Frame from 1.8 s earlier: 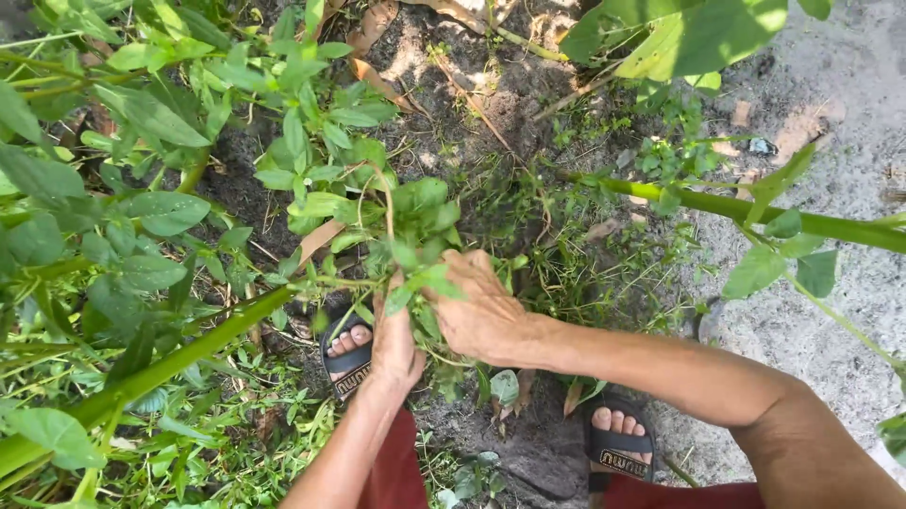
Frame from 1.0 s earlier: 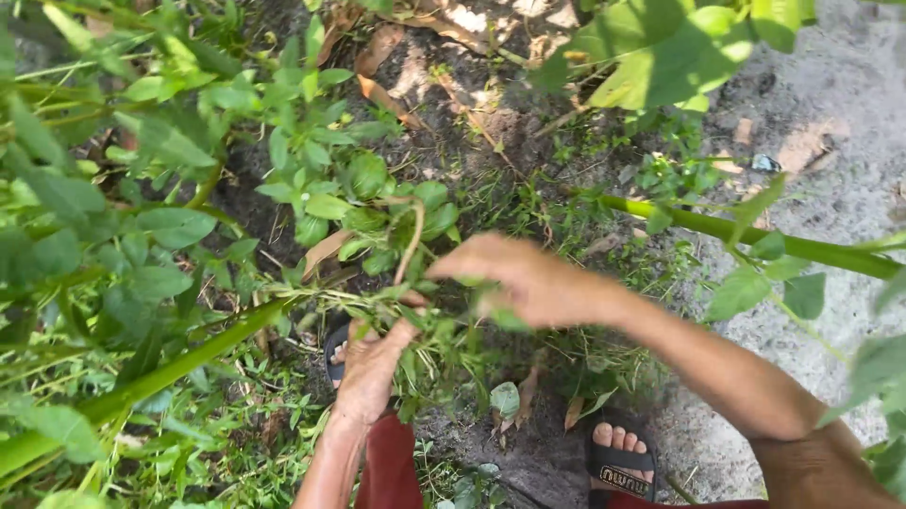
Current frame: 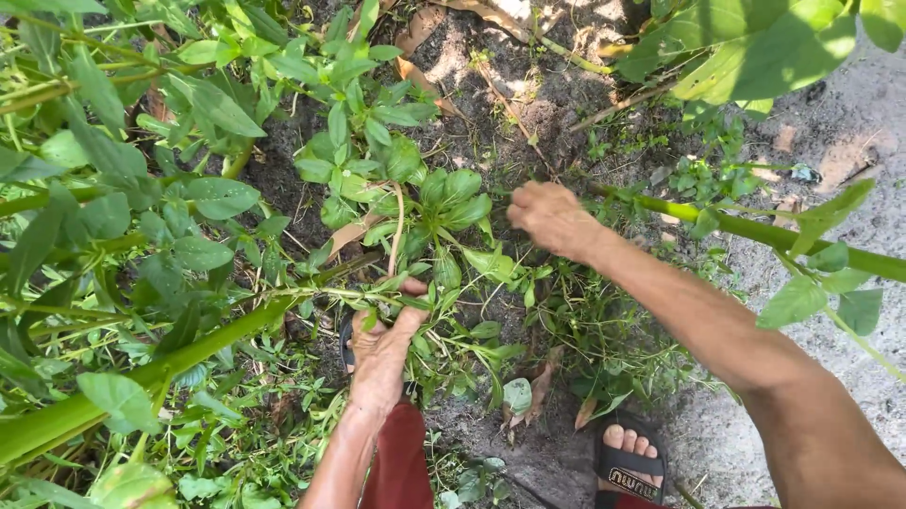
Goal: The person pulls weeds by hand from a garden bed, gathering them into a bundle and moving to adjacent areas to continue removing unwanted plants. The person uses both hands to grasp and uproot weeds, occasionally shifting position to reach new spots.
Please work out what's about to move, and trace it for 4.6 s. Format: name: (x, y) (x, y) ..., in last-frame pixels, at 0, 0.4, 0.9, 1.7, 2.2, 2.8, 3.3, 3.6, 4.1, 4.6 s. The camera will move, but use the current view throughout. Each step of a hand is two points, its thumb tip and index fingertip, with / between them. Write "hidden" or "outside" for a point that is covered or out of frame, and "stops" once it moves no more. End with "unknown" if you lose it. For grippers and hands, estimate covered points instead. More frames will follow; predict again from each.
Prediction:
bundle of leafy weeds: (411, 308) (403, 316) (401, 320) (406, 332) (413, 336) (405, 344) (424, 344) stops
left hand: (417, 305)/(410, 294) (417, 302)/(406, 293) (417, 309)/(407, 303) (424, 330)/(416, 324) (424, 330)/(397, 330) (342, 337)/(349, 313) (403, 337)/(415, 318) (397, 349)/(408, 323) (396, 341)/(402, 323) (452, 327)/(411, 327)
right hand: (523, 212)/(522, 217) (553, 127)/(549, 134) (538, 176)/(547, 182) (491, 144)/(502, 160) (536, 172)/(548, 196) (538, 23)/(548, 36) (519, 46)/(531, 36) (456, 141)/(447, 126) (540, 162)/(569, 163) (551, 125)/(550, 132)

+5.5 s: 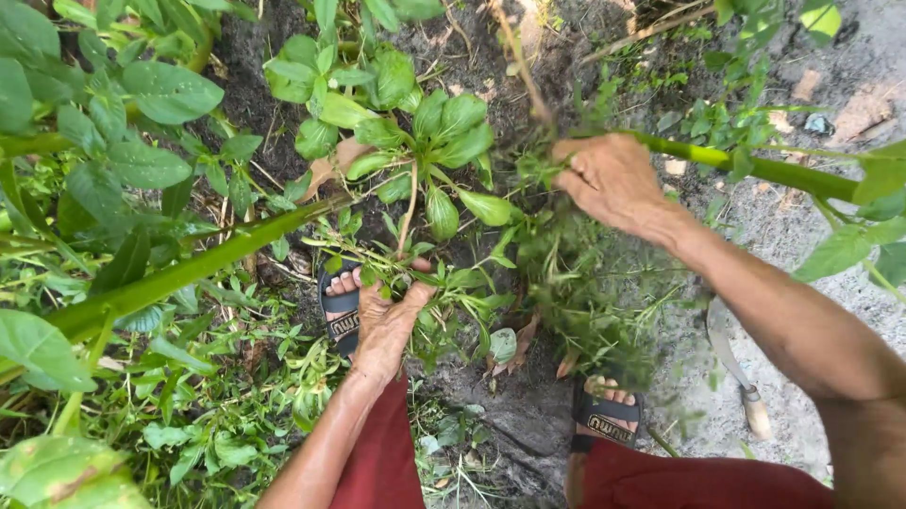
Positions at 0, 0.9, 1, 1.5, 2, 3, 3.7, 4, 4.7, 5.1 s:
bundle of leafy weeds: (418, 280) (418, 286) (419, 283) (429, 283) (421, 291) (422, 287) (471, 325) (464, 315) (447, 312) (453, 314)
clump of small thin weeds: (630, 96) (630, 96) (630, 96) (630, 96) (594, 92) (583, 72) hidden hidden hidden hidden
left hand: (432, 270)/(418, 261) (433, 283)/(426, 267) (435, 283)/(429, 266) (437, 283)/(425, 268) (436, 299)/(430, 277) (440, 297)/(436, 280) (467, 311)/(476, 308) (475, 311)/(460, 317) (458, 326)/(447, 314) (463, 326)/(449, 318)
right hand: (560, 170)/(576, 192) (557, 175)/(558, 179) (537, 176)/(542, 176) (532, 211)/(532, 217) (592, 92)/(590, 94) (596, 64)/(597, 54) (489, 379)/(469, 350) (539, 269)/(518, 277) (581, 86)/(619, 47) (579, 101)/(583, 121)

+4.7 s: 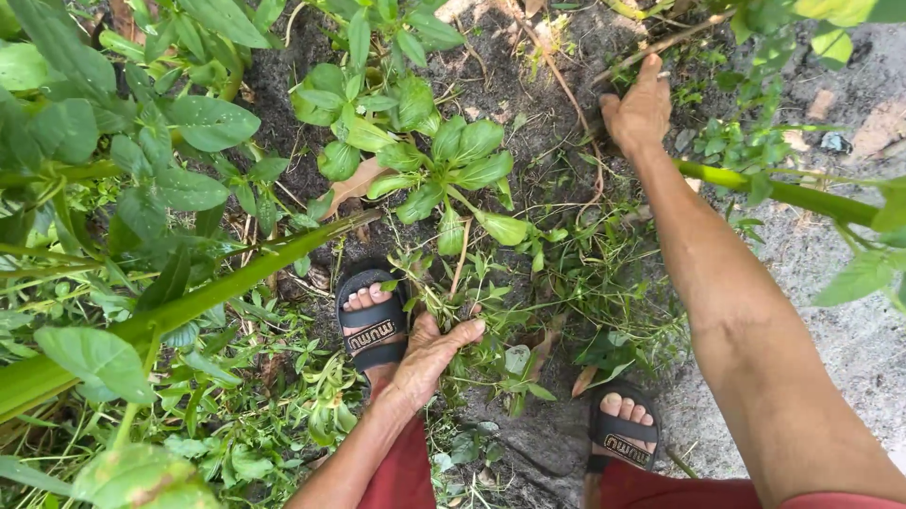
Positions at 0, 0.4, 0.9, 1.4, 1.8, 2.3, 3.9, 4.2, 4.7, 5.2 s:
left hand: (478, 333)/(467, 320) (483, 332)/(468, 325) (490, 315)/(463, 323) (482, 317)/(482, 333) (479, 327)/(453, 336) (481, 318)/(486, 314) (472, 308)/(467, 315) (493, 301)/(472, 314) (485, 306)/(458, 311) (474, 326)/(443, 315)
right hand: (610, 99)/(650, 62) (608, 114)/(611, 133) (521, 302)/(525, 299) (566, 185)/(560, 196) (661, 94)/(672, 40) (608, 132)/(600, 151) (521, 286)/(535, 284) (473, 340)/(459, 311) (548, 206)/(548, 192) (570, 247)/(574, 254)

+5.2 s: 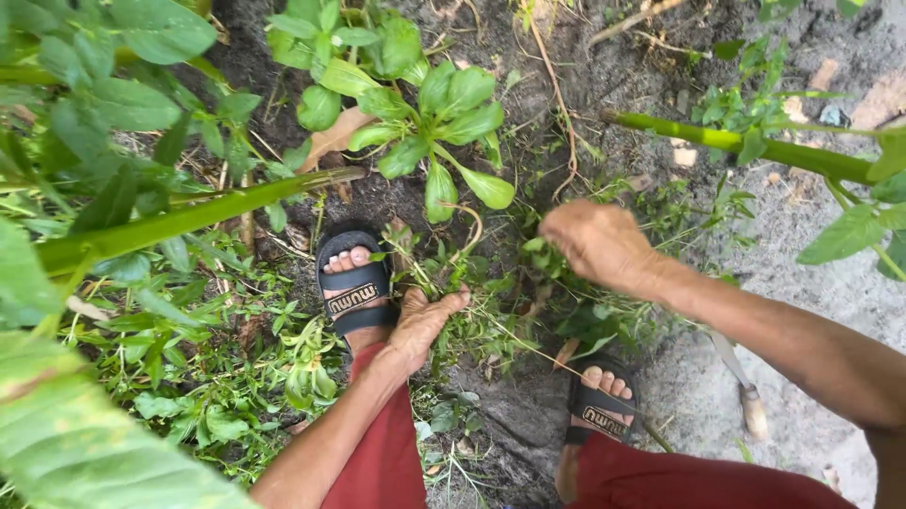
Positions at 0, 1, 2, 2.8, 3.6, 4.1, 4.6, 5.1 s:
bundle of leafy weeds: (453, 290) (430, 293) (367, 269) (340, 279) (324, 295) (311, 293) (337, 296) (396, 239)
tall weed with pointed leaves: hidden outside outside outside outside outside outside (187, 213)
left hand: (458, 312)/(427, 301) (448, 314)/(441, 308) (379, 279)/(309, 196) (361, 294)/(301, 200) (352, 310)/(306, 224) (340, 307)/(293, 230) (363, 306)/(317, 241) (421, 240)/(419, 246)
right hand: (556, 233)/(560, 240) outside outside outside outside outside outside (439, 161)/(431, 165)

